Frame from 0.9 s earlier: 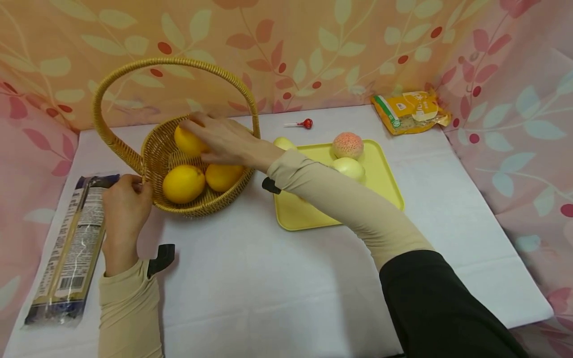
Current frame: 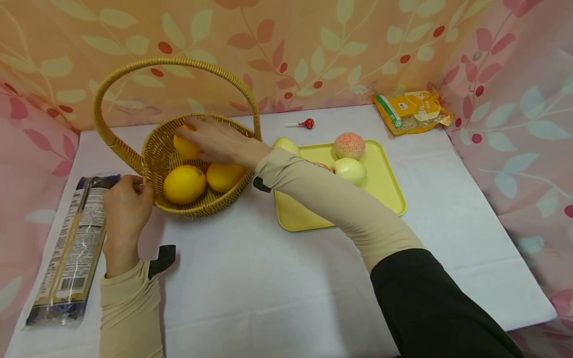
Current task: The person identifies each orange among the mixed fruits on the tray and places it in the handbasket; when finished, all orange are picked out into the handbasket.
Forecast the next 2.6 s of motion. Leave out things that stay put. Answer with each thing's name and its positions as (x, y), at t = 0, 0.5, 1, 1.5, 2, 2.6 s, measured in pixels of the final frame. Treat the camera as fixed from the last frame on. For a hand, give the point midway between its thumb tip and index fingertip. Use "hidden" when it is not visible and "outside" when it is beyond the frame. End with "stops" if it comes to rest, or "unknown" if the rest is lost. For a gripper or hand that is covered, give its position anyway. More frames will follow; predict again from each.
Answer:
orange: (189, 143) (186, 148) (185, 149) (185, 155) stops
right hand: (182, 143) (177, 149) (176, 148) (188, 156) (188, 156) (201, 162)

